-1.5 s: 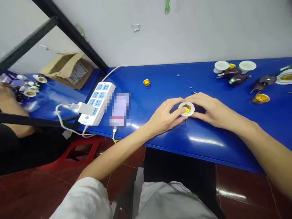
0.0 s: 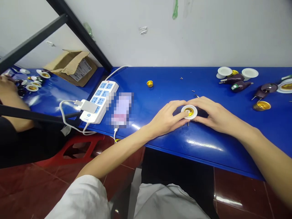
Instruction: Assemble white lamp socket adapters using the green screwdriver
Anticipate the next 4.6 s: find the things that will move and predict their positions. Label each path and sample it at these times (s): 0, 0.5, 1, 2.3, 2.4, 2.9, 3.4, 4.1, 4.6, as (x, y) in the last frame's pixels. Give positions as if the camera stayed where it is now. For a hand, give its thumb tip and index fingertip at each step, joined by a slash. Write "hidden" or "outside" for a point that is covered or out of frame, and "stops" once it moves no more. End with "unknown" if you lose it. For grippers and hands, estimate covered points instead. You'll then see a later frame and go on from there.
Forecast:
green-handled screwdriver: hidden hidden hidden (245, 103) (245, 92) (226, 95) (219, 97) (217, 98) (214, 99)
small metal screw: (193, 91) (193, 91) (193, 91) hidden hidden hidden (185, 88) stops
left hand: (186, 121)/(189, 114) (186, 121)/(189, 114) (186, 121)/(189, 114) (194, 90)/(194, 91) (195, 89)/(194, 90) (184, 86)/(183, 83) (186, 88)/(184, 84) (187, 88)/(185, 85) (186, 87)/(184, 83)
right hand: (189, 120)/(183, 108) (190, 119)/(183, 109) (189, 120)/(183, 108) (241, 111)/(241, 108) (245, 102)/(241, 101) (227, 103)/(224, 96) (221, 104)/(217, 97) (220, 104)/(216, 97) (214, 103)/(212, 103)

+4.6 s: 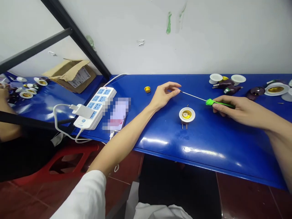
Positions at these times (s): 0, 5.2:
white lamp socket adapter: (187, 115) (193, 115)
green-handled screwdriver: (210, 102) (221, 116)
left hand: (182, 91)/(181, 88) (191, 123)/(192, 120)
right hand: (211, 106)/(209, 106) (267, 133)/(243, 120)

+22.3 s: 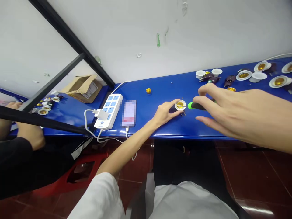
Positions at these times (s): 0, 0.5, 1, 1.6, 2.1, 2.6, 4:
green-handled screwdriver: (191, 106) (190, 104) (188, 104) (186, 104) (182, 101) (185, 102) (185, 103)
right hand: (205, 112)/(199, 107) (214, 101)/(206, 103) unknown

